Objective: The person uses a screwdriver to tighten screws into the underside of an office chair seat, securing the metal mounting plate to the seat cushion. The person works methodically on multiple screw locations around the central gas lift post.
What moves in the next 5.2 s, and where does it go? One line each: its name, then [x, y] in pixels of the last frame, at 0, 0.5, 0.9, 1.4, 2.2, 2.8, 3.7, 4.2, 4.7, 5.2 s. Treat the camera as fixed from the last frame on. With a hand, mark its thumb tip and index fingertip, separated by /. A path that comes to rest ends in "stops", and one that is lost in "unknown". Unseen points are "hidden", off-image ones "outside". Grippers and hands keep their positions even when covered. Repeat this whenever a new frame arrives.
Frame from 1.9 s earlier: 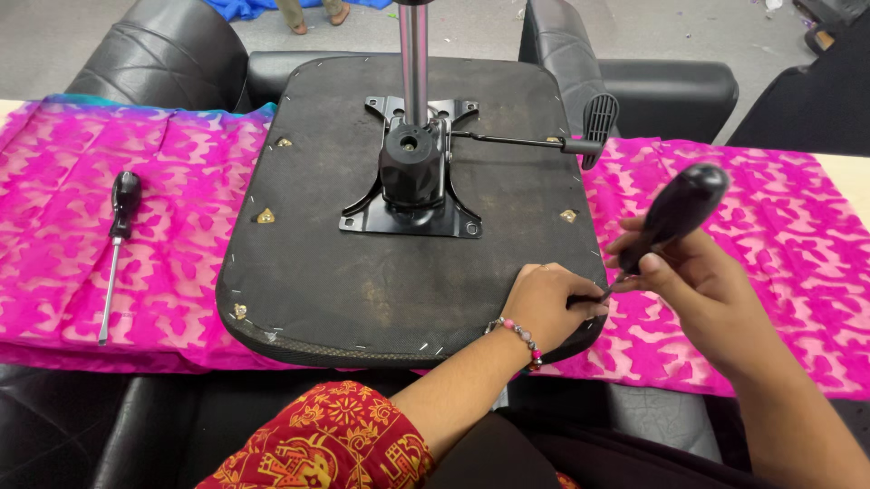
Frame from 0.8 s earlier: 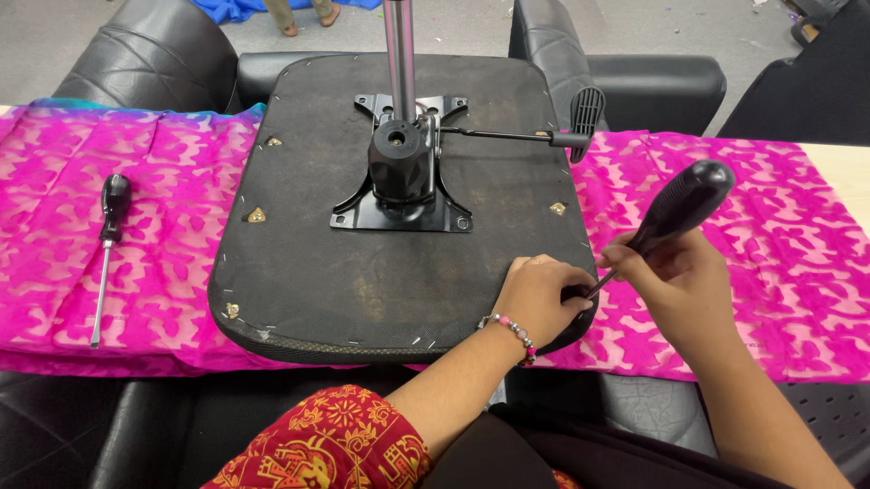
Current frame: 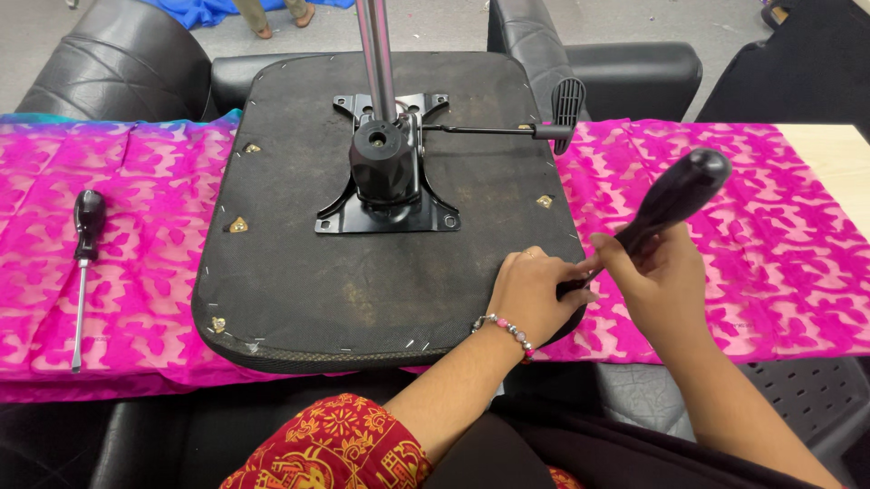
black-handled screwdriver: [663, 206] [652, 218] [634, 207] [616, 208] [655, 220] [623, 200] [626, 242] [611, 227] [622, 209] [555, 237]
left hand: [593, 296]/[585, 279] [587, 287]/[582, 278] [591, 294]/[576, 282] [585, 287]/[576, 280] [577, 292]/[578, 283] [578, 287]/[580, 277] [577, 289]/[569, 292] [588, 294]/[575, 287] [583, 298]/[583, 285] [579, 293]/[574, 279]
right hand: [604, 243]/[625, 228] [617, 254]/[596, 235] [589, 254]/[602, 227] [596, 259]/[580, 231] [592, 240]/[618, 236] [571, 262]/[580, 272] [578, 229]/[587, 274] [568, 284]/[551, 281] [564, 213]/[577, 250] [536, 266]/[531, 255]

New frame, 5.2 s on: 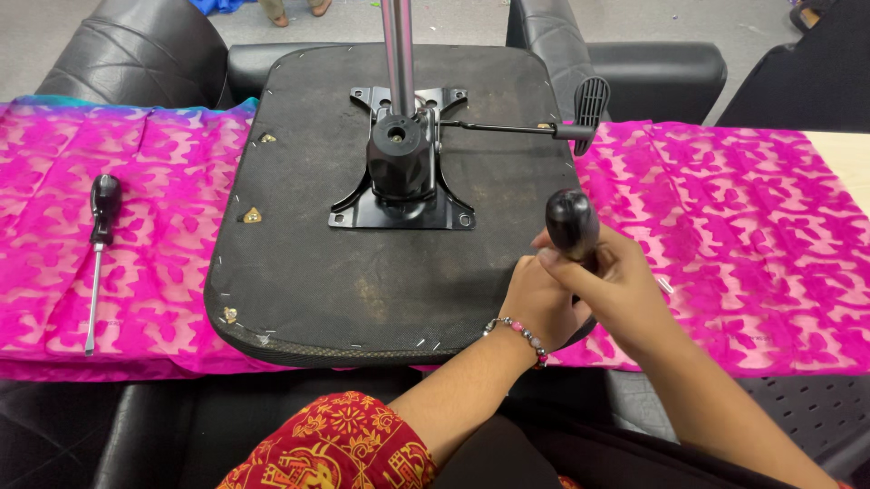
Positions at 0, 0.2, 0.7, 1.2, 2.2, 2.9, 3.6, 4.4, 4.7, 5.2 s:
black-handled screwdriver: [574, 234] [621, 226] [633, 216] [647, 224] [672, 228] [676, 225] [628, 233] [683, 225] [671, 220] [677, 204]
right hand: [553, 263]/[548, 252] [588, 273]/[569, 250] [566, 244]/[568, 271] [595, 211]/[588, 234] [612, 216]/[603, 235] [609, 280]/[566, 246] [569, 257]/[574, 276] [626, 212]/[612, 238] [606, 262]/[586, 244] [601, 234]/[590, 246]

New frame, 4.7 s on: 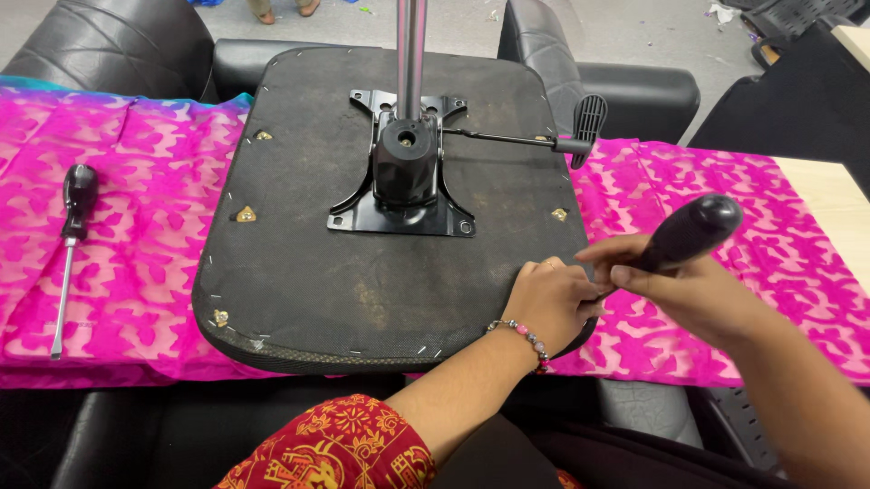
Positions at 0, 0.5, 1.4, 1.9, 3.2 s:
black-handled screwdriver: [677, 242] [685, 227] [656, 240] [641, 238] [752, 268]
right hand: [613, 280]/[592, 261] [609, 253]/[598, 263] [594, 299]/[557, 260] [572, 262]/[574, 277] [676, 234]/[651, 262]

